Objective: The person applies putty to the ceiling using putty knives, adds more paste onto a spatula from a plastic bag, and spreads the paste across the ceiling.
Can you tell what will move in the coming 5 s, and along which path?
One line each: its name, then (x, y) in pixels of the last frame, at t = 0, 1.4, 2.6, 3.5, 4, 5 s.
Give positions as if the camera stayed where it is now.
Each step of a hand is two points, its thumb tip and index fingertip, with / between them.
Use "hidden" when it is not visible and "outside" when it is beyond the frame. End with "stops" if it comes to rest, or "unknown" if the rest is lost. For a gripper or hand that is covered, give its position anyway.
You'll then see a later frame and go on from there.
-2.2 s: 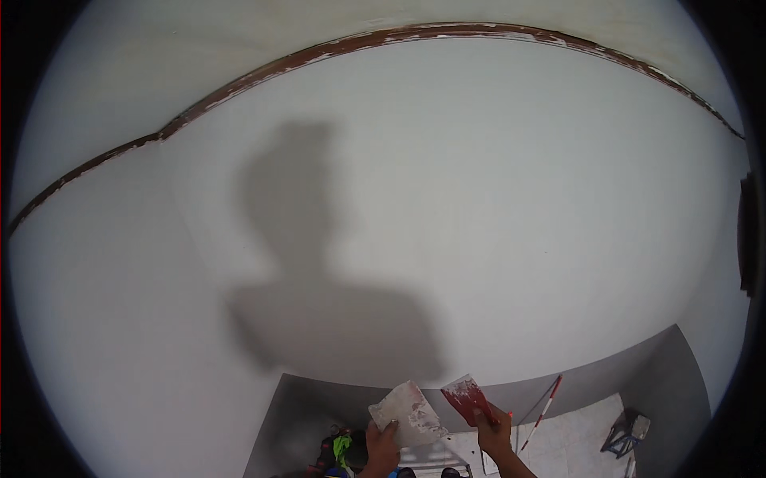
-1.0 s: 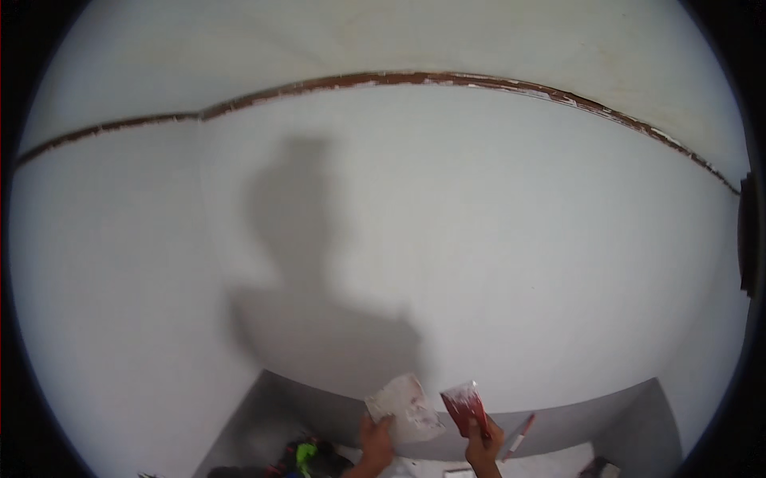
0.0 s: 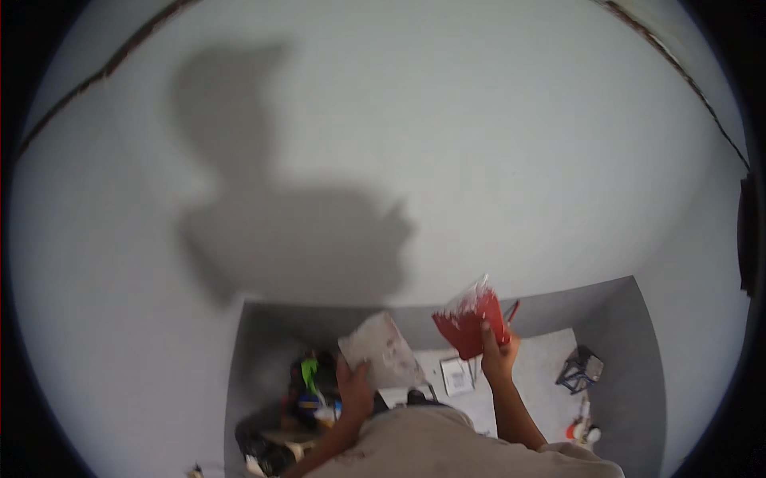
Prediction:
red plastic putty knife: (472, 320) (458, 336) (471, 298) (456, 334) (525, 324) hidden
putty-covered white scraper: (382, 353) (386, 321) (385, 322) (384, 322) (376, 372) (366, 391)
left hand: (367, 363)/(359, 347) (375, 338)/(359, 321) (371, 335)/(357, 314) (373, 335)/(356, 315) (367, 391)/(337, 375) (353, 411)/(324, 395)
right hand: (486, 321)/(481, 329) (460, 344)/(454, 328) (483, 325)/(456, 308) (480, 344)/(452, 337) (561, 298)/(554, 284) unknown

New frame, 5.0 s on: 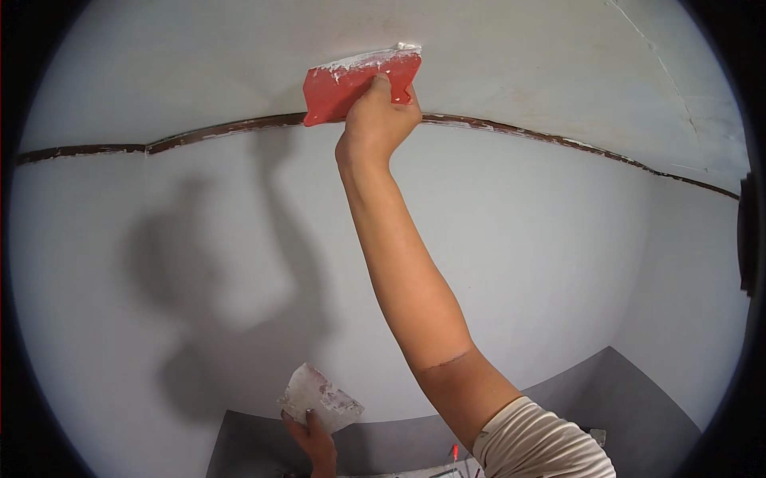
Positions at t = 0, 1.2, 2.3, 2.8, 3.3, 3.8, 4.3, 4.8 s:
red plastic putty knife: (360, 84) (379, 111) (316, 75) (377, 72) (333, 72) (390, 78) (330, 71) (383, 103)
putty-covered white scraper: (321, 400) (320, 404) (322, 410) (324, 413) stops
left hand: (310, 414)/(290, 402) (316, 419)/(299, 409) (314, 421)/(290, 415) (315, 424)/(301, 422) (319, 424)/(302, 424) (321, 424)/(303, 420) (320, 427)/(295, 423) (320, 425)/(311, 421)
right hand: (380, 75)/(375, 71) (383, 109)/(389, 90) (299, 105)/(332, 63) (357, 84)/(393, 54) (302, 96)/(331, 50) (368, 119)/(391, 67) (296, 95)/(318, 46) (366, 126)/(385, 81)

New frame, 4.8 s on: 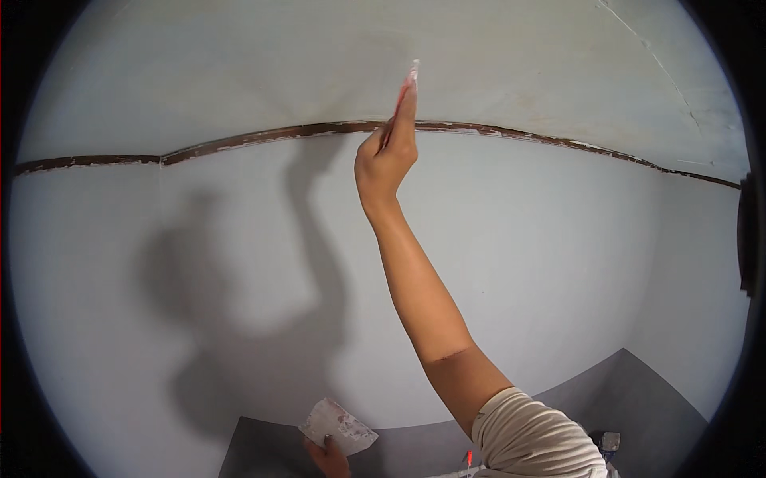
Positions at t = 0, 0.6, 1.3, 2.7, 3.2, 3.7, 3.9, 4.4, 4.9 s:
red plastic putty knife: (403, 102) (338, 75) (365, 75) (389, 86) (362, 104) (364, 86) (359, 100) (375, 85) (366, 138)
right hand: (386, 125)/(405, 79) (322, 100)/(340, 55) (343, 105)/(350, 57) (365, 116)/(371, 68) (349, 124)/(339, 80) (343, 108)/(334, 67) (345, 124)/(338, 82) (346, 102)/(340, 66) (356, 156)/(349, 129)

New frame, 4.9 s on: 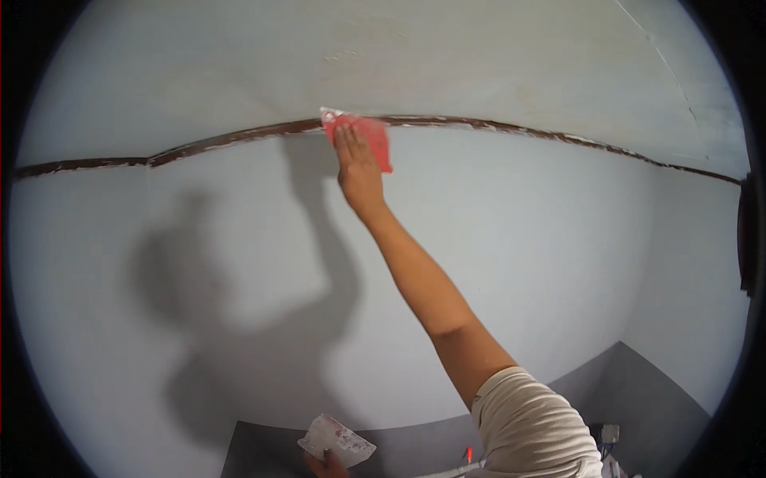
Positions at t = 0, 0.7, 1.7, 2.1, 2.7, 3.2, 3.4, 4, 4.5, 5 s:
red plastic putty knife: (358, 139) (445, 426) (461, 397) (457, 389) (368, 252) (304, 111) (303, 108) (294, 87) (296, 115) (314, 91)
putty-covered white scraper: (336, 441) (372, 448) (383, 398) (389, 390) (372, 434) (345, 441) (344, 443) (341, 445) (345, 459) (345, 458)
left hand: (328, 449)/(319, 445) (363, 454)/(353, 450) (371, 405)/(358, 391) (382, 399)/(369, 386) (369, 441)/(343, 433) (337, 448)/(310, 443) (337, 451)/(308, 448) (334, 456)/(309, 451) (339, 468)/(312, 464) (341, 468)/(315, 466)
right hand: (347, 157)/(340, 129) (458, 421)/(452, 414) (459, 388)/(465, 388) (454, 378)/(459, 379) (399, 227)/(385, 231) (331, 99)/(324, 97) (326, 97)/(321, 93) (303, 76)/(300, 79) (309, 113)/(307, 104) (338, 85)/(341, 73)

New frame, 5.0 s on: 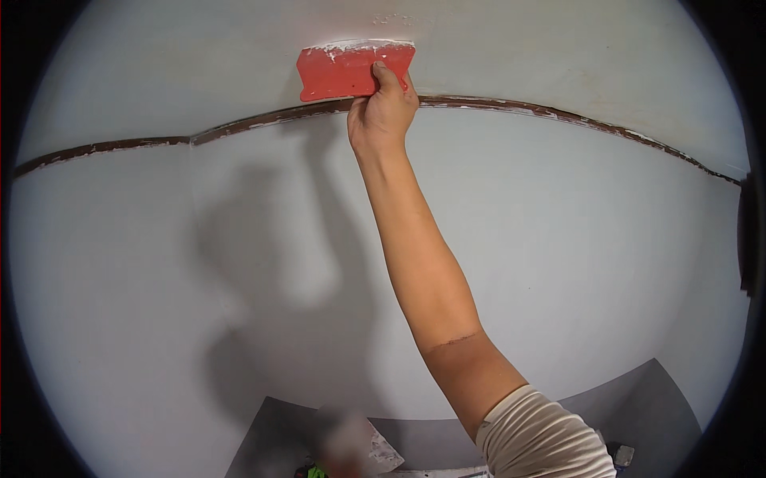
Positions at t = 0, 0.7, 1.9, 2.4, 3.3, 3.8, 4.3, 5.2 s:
red plastic putty knife: (356, 71) (374, 66) (385, 66) (379, 54) (345, 50) (344, 56) (321, 49) (332, 70)
putty-covered white scraper: (364, 446) (368, 444) (361, 454) (367, 450) (369, 454) (365, 453) (378, 456) (375, 461)
left hand: (356, 455)/(333, 447) (364, 454)/(336, 441) (354, 457)/(331, 446) (360, 458)/(340, 448) (366, 463)/(337, 448) (361, 460)/(329, 446) (370, 462)/(346, 452) (369, 467)/(345, 455)
right hand: (382, 63)/(385, 50) (396, 56)/(402, 46) (407, 68)/(412, 54) (404, 46)/(409, 34) (371, 38)/(370, 26) (365, 47)/(369, 36) (328, 41)/(332, 30) (337, 70)/(337, 52)

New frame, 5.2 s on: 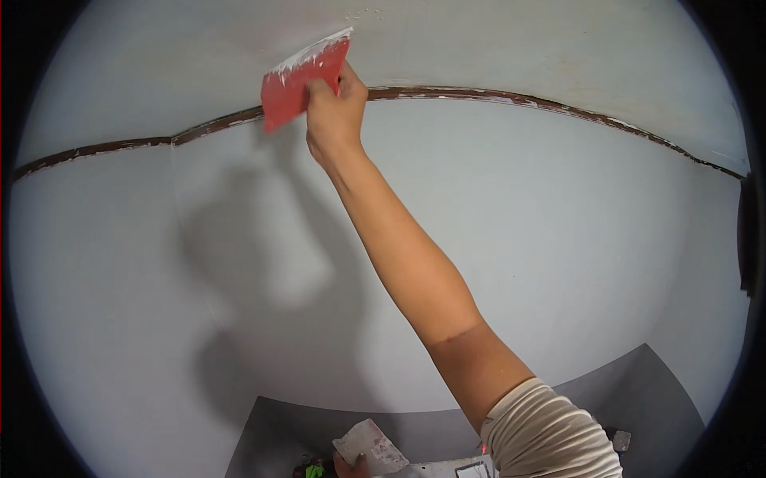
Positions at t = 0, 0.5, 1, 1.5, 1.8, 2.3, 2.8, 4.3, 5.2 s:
red plastic putty knife: (305, 79) (404, 361) (411, 360) (413, 356) (412, 358) (406, 374) (422, 358) (407, 356) (394, 366)
putty-covered white scraper: (371, 448) (355, 446) (345, 375) (360, 352) (359, 347) (359, 348) (356, 340) stops
left hand: (365, 454)/(342, 444) (348, 454)/(333, 443) (329, 379)/(323, 369) (347, 362)/(338, 352) (351, 358)/(337, 346) (349, 360)/(336, 346) (350, 357)/(335, 343) (343, 351)/(333, 333) (342, 347)/(338, 324)
right hand: (310, 79)/(310, 59) (427, 357)/(425, 345) (424, 369)/(423, 363) (418, 366)/(417, 356) (412, 366)/(408, 354) (414, 382)/(406, 367) (437, 367)/(424, 346) (413, 364)/(403, 345) (407, 376)/(390, 363)

